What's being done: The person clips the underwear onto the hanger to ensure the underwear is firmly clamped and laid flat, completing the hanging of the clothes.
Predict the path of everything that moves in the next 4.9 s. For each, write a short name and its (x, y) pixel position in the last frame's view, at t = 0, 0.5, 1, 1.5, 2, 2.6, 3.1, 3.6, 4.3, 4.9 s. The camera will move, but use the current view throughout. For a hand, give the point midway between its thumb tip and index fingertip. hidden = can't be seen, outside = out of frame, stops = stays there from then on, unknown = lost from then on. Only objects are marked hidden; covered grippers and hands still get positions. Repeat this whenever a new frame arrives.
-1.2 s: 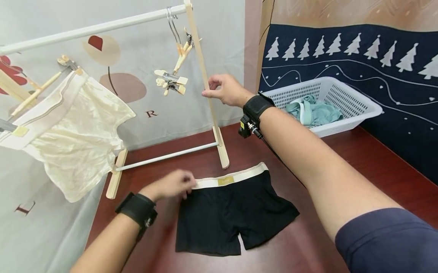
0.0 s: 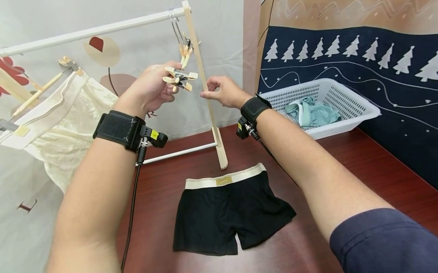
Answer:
wooden clip hanger: (182, 65) (173, 62) (155, 67) (164, 116) (192, 164) (203, 167) (209, 169) (214, 162) (220, 160) (220, 160)
left hand: (182, 70) (183, 69) (166, 82) (164, 140) (182, 184) (188, 189) (195, 187) (194, 171) (203, 164) (205, 163)
right hand: (204, 92) (205, 92) (204, 92) (204, 90) (203, 91) (224, 121) (239, 148) (250, 154) stops

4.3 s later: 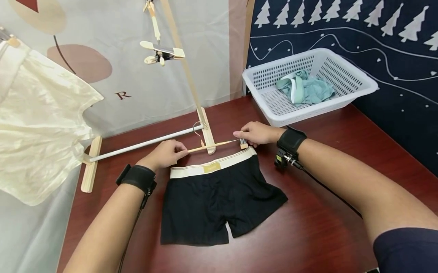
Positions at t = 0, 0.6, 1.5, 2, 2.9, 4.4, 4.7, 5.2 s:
left hand: (188, 154) (190, 153) (244, 157) (245, 156) (246, 152) (244, 148) stops

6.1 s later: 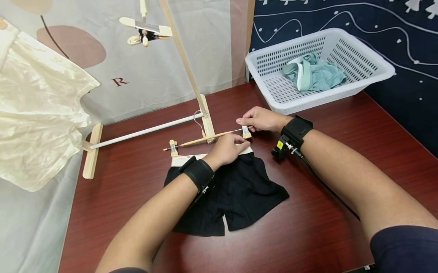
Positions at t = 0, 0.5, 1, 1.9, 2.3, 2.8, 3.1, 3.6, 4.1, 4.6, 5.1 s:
black boxer shorts with cream waistband: (222, 189) (223, 190) (225, 188) (225, 187) (226, 187) (226, 185) (226, 185) (220, 186) (217, 188) (215, 188) (213, 188)
left hand: (250, 145) (247, 151) (249, 148) (246, 143) (245, 142) (242, 140) (235, 138) (179, 152) (170, 162) (171, 164) (168, 160)
right hand: (246, 125) (245, 126) (245, 125) (245, 125) (245, 126) (244, 129) (244, 129) (231, 123) (181, 142) (179, 143) (168, 134)

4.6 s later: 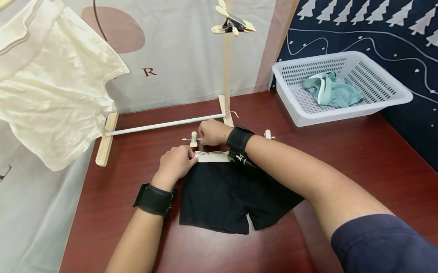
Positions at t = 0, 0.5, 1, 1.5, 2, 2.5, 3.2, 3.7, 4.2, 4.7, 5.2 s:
black boxer shorts with cream waistband: (237, 189) (237, 188) (236, 188) (236, 188) (235, 187) (233, 185) (233, 187) (238, 187) (242, 189) (243, 191) (199, 185)
wooden clip hanger: (229, 138) (228, 136) (229, 139) (230, 139) (230, 139) (230, 141) (229, 143) (232, 144) (236, 146) (235, 151) (188, 135)
left hand: (195, 160) (194, 156) (195, 154) (194, 152) (192, 150) (191, 148) (193, 149) (199, 149) (209, 156) (214, 160) (161, 150)
right hand: (205, 140) (196, 131) (194, 135) (195, 134) (195, 132) (194, 137) (190, 143) (232, 66) (224, 46) (226, 51) (228, 51)

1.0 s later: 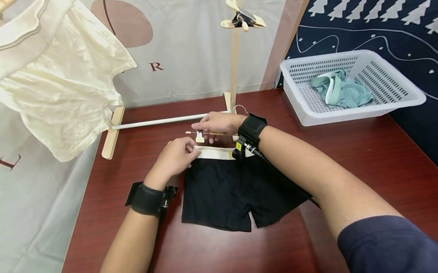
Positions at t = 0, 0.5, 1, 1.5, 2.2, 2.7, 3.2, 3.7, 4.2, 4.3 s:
black boxer shorts with cream waistband: (240, 186) (240, 186) (239, 185) (237, 183) (237, 185) (242, 185) (245, 188) (247, 190) (202, 181) (185, 168)
wooden clip hanger: (234, 136) (235, 137) (235, 137) (235, 139) (234, 141) (237, 142) (240, 144) (240, 149) (194, 132) (174, 121)
left hand: (200, 151) (198, 149) (197, 147) (195, 144) (197, 146) (203, 146) (213, 153) (218, 158) (166, 146) (153, 141)
right hand: (199, 132) (200, 131) (200, 129) (199, 134) (195, 140) (239, 63) (233, 42) (234, 47) stops

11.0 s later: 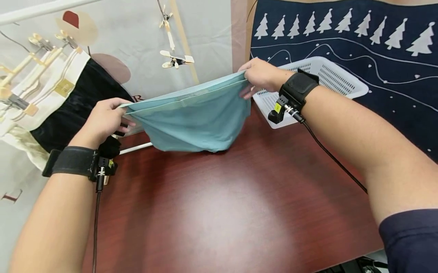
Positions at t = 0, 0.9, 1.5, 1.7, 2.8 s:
teal underwear: hidden (199, 125) (191, 110) (194, 115) (217, 160)

